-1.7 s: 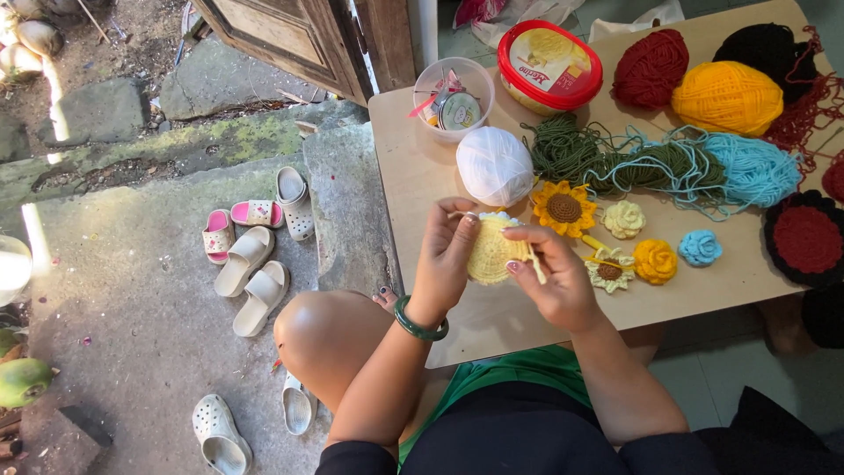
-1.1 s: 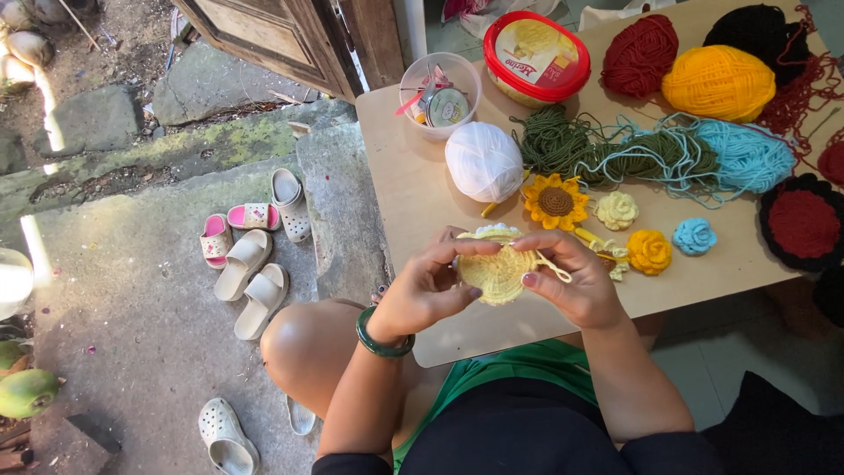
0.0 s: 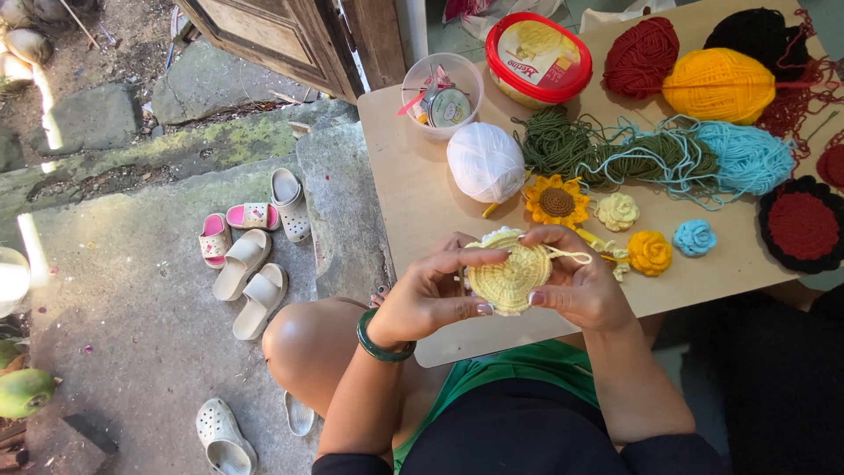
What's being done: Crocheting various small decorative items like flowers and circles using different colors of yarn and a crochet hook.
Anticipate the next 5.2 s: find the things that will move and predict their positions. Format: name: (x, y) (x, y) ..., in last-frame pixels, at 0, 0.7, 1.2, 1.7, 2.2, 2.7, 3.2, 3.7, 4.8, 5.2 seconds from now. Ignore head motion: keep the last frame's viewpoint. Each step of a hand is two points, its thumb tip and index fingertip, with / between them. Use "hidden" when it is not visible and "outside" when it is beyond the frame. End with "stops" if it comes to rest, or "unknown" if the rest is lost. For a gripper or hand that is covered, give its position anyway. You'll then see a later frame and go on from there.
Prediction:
pale yellow crocheted circle: (508, 276) (506, 261) (485, 208) (486, 198) (505, 208) (552, 202) (571, 208) (515, 245) (497, 243) (530, 217)
yellow crocheted daisy with white edging: (498, 252) (495, 237) hidden hidden hidden (486, 213) (496, 211) (515, 209) (506, 189) (506, 185)
left hand: (490, 305)/(503, 250) (490, 290)/(495, 241) (481, 241)/(470, 211) (485, 227)/(462, 193) (502, 246)/(475, 182) (489, 239)/(480, 185) (500, 246)/(487, 183) (522, 245)/(507, 190) (498, 218)/(477, 163) (501, 215)/(492, 172)
right hand: (530, 299)/(532, 240) (526, 286)/(526, 229) (534, 242)/(530, 188) (510, 211)/(535, 177) (528, 199)/(539, 195) (583, 189)/(589, 183) (605, 195)/(604, 184) (533, 222)/(527, 211) (515, 267)/(503, 265) (548, 239)/(540, 237)

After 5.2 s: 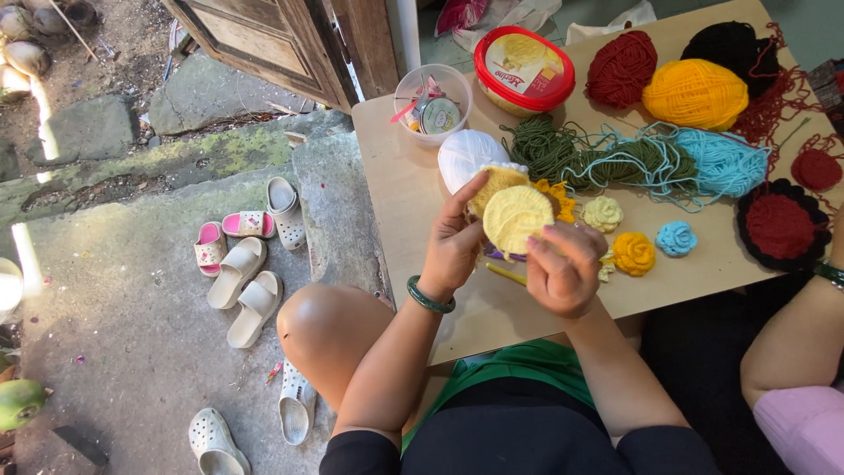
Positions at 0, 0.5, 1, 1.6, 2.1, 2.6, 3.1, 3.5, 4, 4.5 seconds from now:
pale yellow crocheted circle: (517, 219) (526, 209) (579, 198) (534, 202) (478, 200) (470, 204) (456, 203) (453, 215) (475, 216) (485, 215)
yellow crocheted daisy with white edging: (494, 190) (488, 191) (497, 193) (494, 202) hidden hidden hidden (437, 206) (473, 205) (485, 201)
left hand: (490, 219)/(481, 177) (479, 223)/(468, 171) (482, 223)/(470, 168) (478, 208)/(487, 178) (476, 203)/(466, 182) (450, 195)/(456, 175) (447, 201)/(425, 173) (441, 216)/(383, 184) (481, 218)/(427, 175) (492, 224)/(452, 175)
right hand: (534, 240)/(527, 239) (544, 227)/(541, 232) (600, 204)/(615, 206) (556, 205)/(571, 202) (510, 194)/(552, 129) unknown

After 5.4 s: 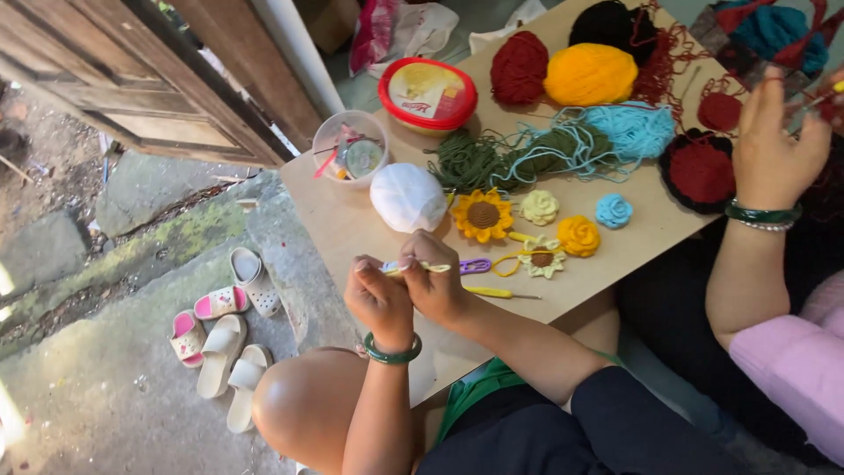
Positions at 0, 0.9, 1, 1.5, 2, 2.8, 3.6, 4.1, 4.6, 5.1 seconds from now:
pale yellow crocheted circle: (400, 269) (415, 257) (410, 258) (402, 266) (402, 267) (394, 269) (397, 267) (381, 244) (402, 250) hidden
yellow crocheted daisy with white edging: (393, 267) (410, 270) (405, 274) (399, 264) (392, 254) (384, 253) hidden hidden hidden (402, 264)
left hand: (355, 267)/(385, 279) (354, 267)/(338, 250) (378, 273)/(336, 244) (397, 285)/(394, 261) (401, 286)/(390, 248) (406, 292)/(377, 250) (409, 289)/(374, 244) (373, 264)/(364, 235) (369, 261)/(387, 239) (383, 267)/(391, 266)
right hand: (402, 254)/(406, 265) (423, 213)/(420, 236) (410, 214)/(412, 240) (390, 231)/(415, 246) (409, 218)/(412, 244) (408, 211)/(391, 238) (423, 242)/(421, 241) (445, 247)/(451, 213) (415, 261)/(393, 260) (405, 260)/(401, 253)

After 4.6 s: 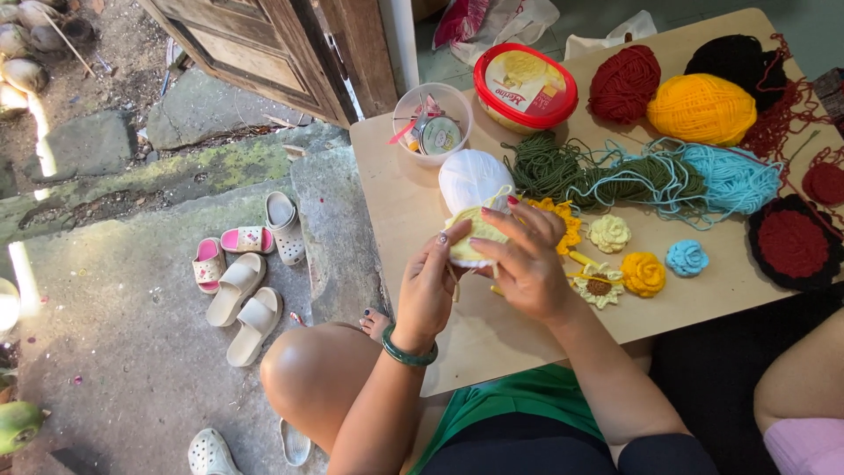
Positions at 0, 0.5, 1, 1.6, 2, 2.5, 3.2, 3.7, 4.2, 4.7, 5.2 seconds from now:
yellow crocheted daisy with white edging: hidden (471, 250) (466, 251) (463, 259) (457, 271) (461, 286) (454, 304) (449, 313) stops
left hand: (439, 239)/(460, 221) (453, 249)/(458, 249) (476, 256)/(457, 258) (470, 263)/(453, 263) (449, 271)/(432, 265) (479, 268)/(449, 266) (477, 293)/(449, 292) (472, 295)/(450, 288) (482, 285)/(463, 260) (467, 282)/(458, 262) (467, 285)/(458, 261)
right hand: (486, 252)/(467, 244) (477, 247)/(473, 239) (488, 223)/(491, 253) (485, 243)/(483, 265) (606, 370)/(631, 352) (615, 341)/(621, 358) (557, 388)/(557, 365) (548, 237)/(574, 95) (511, 425)/(491, 424) (490, 382)/(471, 384) (484, 369)/(454, 362)

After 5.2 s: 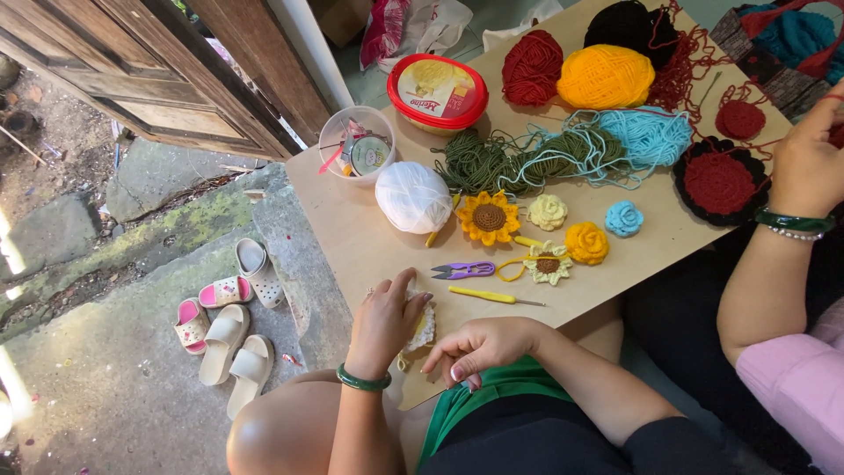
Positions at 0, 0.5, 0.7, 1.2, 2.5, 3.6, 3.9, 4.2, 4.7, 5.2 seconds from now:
left hand: (424, 296)/(413, 274) (428, 292)/(415, 267) (436, 282)/(413, 260) (444, 281)/(420, 264) (438, 287)/(415, 271) (439, 296)/(417, 273) (441, 298)/(417, 277) (439, 296)/(417, 272) (438, 295)/(416, 270) (431, 296)/(408, 271)

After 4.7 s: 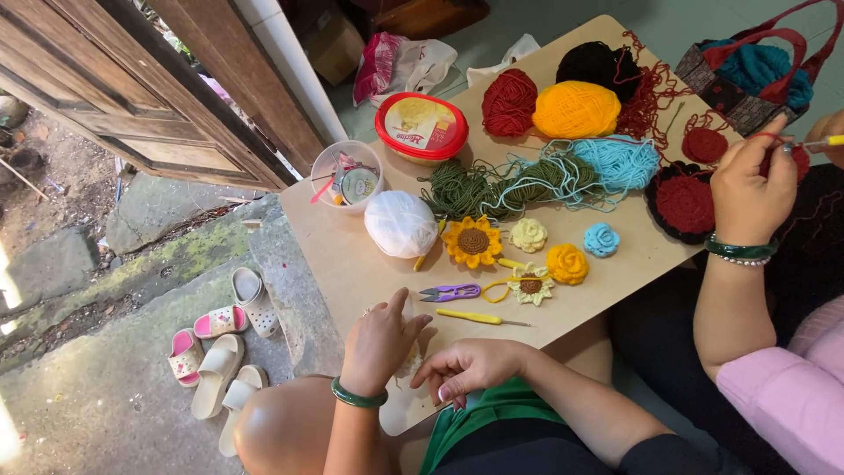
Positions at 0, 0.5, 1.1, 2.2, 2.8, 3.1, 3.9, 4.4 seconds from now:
yellow crocheted daisy with white edging: (410, 356) (406, 357) (403, 350) (363, 258) (349, 274) (344, 279) (406, 288) (389, 299)
left hand: (426, 317)/(405, 294) (419, 318)/(397, 295) (416, 313)/(388, 287) (350, 270)/(319, 239) (334, 282)/(307, 256) (329, 288)/(301, 263) (401, 299)/(360, 271) (381, 303)/(348, 274)
right hand: (439, 395)/(413, 389) (439, 395)/(413, 388) (359, 278)/(354, 132) (482, 291)/(490, 234) (510, 278)/(512, 247) (458, 307)/(448, 291) (407, 298)/(411, 263) (339, 273)/(351, 166)

